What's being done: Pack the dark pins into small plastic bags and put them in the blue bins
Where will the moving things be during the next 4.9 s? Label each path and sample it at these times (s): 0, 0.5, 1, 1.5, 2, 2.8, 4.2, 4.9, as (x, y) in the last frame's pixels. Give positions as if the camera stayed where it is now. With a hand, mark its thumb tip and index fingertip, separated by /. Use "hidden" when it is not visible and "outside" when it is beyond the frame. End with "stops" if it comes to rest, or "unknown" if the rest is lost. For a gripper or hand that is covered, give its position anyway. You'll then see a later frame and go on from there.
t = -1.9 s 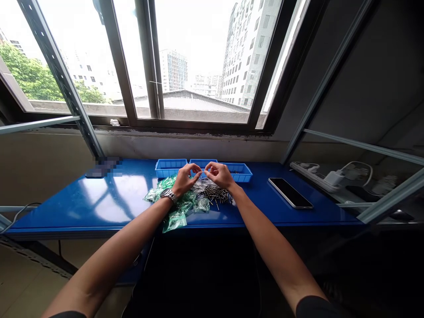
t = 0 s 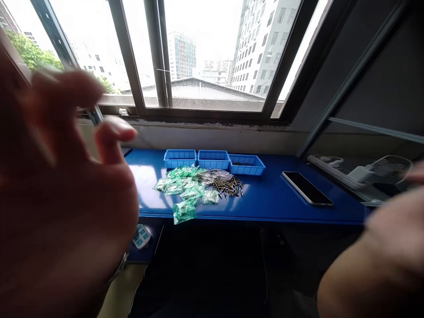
small dark metal pin: hidden (242, 184) (245, 184) (215, 157) (210, 160) stops

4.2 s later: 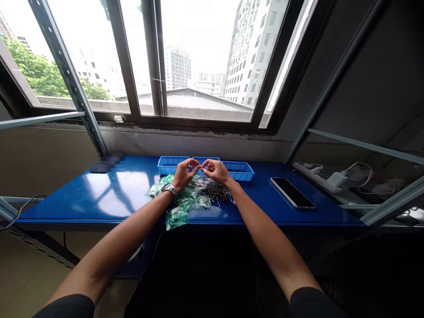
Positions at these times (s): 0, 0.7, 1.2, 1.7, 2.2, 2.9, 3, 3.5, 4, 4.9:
small dark metal pin: (201, 166) (202, 166) (202, 166) (201, 167) (203, 168) (228, 162) (229, 162) hidden hidden hidden
small dark metal pin: hidden hidden hidden hidden hidden hidden hidden (230, 189) (231, 186) (204, 166)
right hand: (200, 170)/(202, 170) (202, 168)/(204, 167) (202, 167)/(204, 167) (201, 170)/(203, 170) (202, 168)/(204, 167) (228, 161)/(229, 162) (231, 161)/(232, 162) (231, 189)/(232, 188) (232, 186)/(236, 187) (205, 165)/(208, 167)

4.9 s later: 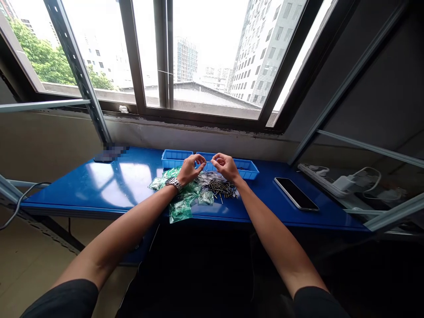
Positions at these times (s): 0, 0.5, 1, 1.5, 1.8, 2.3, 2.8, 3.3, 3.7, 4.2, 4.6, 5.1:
small dark metal pin: (209, 162) (208, 162) (207, 163) (208, 162) (207, 165) (209, 162) (207, 164) (209, 162) (208, 163) (230, 150) (226, 157) hidden
right hand: (211, 161)/(213, 163) (209, 163)/(212, 164) (207, 166)/(209, 167) (209, 163)/(211, 164) (206, 168)/(208, 168) (209, 163)/(210, 164) (207, 167)/(208, 167) (210, 163)/(211, 164) (207, 167)/(209, 167) (234, 150)/(233, 151) (228, 156)/(228, 158) (215, 170)/(217, 173)

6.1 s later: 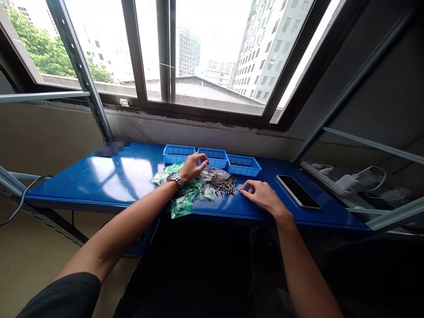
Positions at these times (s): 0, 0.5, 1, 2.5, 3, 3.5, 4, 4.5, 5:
small dark metal pin: (238, 190) (212, 158) stops
right hand: (242, 190)/(242, 192) (215, 160)/(217, 161) (211, 161)/(212, 160) (210, 161)/(212, 160) (211, 161)/(212, 160) (210, 162)/(211, 162) (210, 161)/(212, 161) (208, 164)/(210, 164) (211, 161)/(212, 161)

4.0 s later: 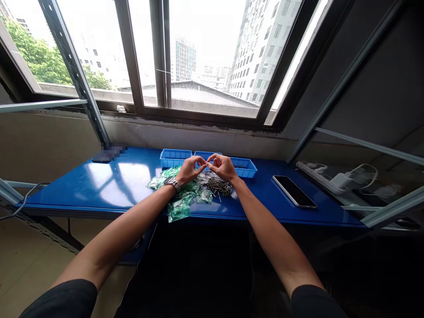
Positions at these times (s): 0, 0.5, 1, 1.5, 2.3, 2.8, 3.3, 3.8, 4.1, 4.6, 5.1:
small dark metal pin: hidden hidden hidden hidden (231, 190) (231, 190) (232, 189) (236, 189) (221, 171) (208, 164) (203, 160)
right hand: (206, 164)/(208, 164) (204, 167)/(206, 166) (206, 164)/(208, 163) (209, 165)/(210, 165) (233, 188)/(236, 190) (233, 190)/(236, 192) (235, 190)/(236, 191) (238, 188)/(239, 192) (223, 172)/(224, 174) (209, 166)/(210, 166) (205, 164)/(206, 163)

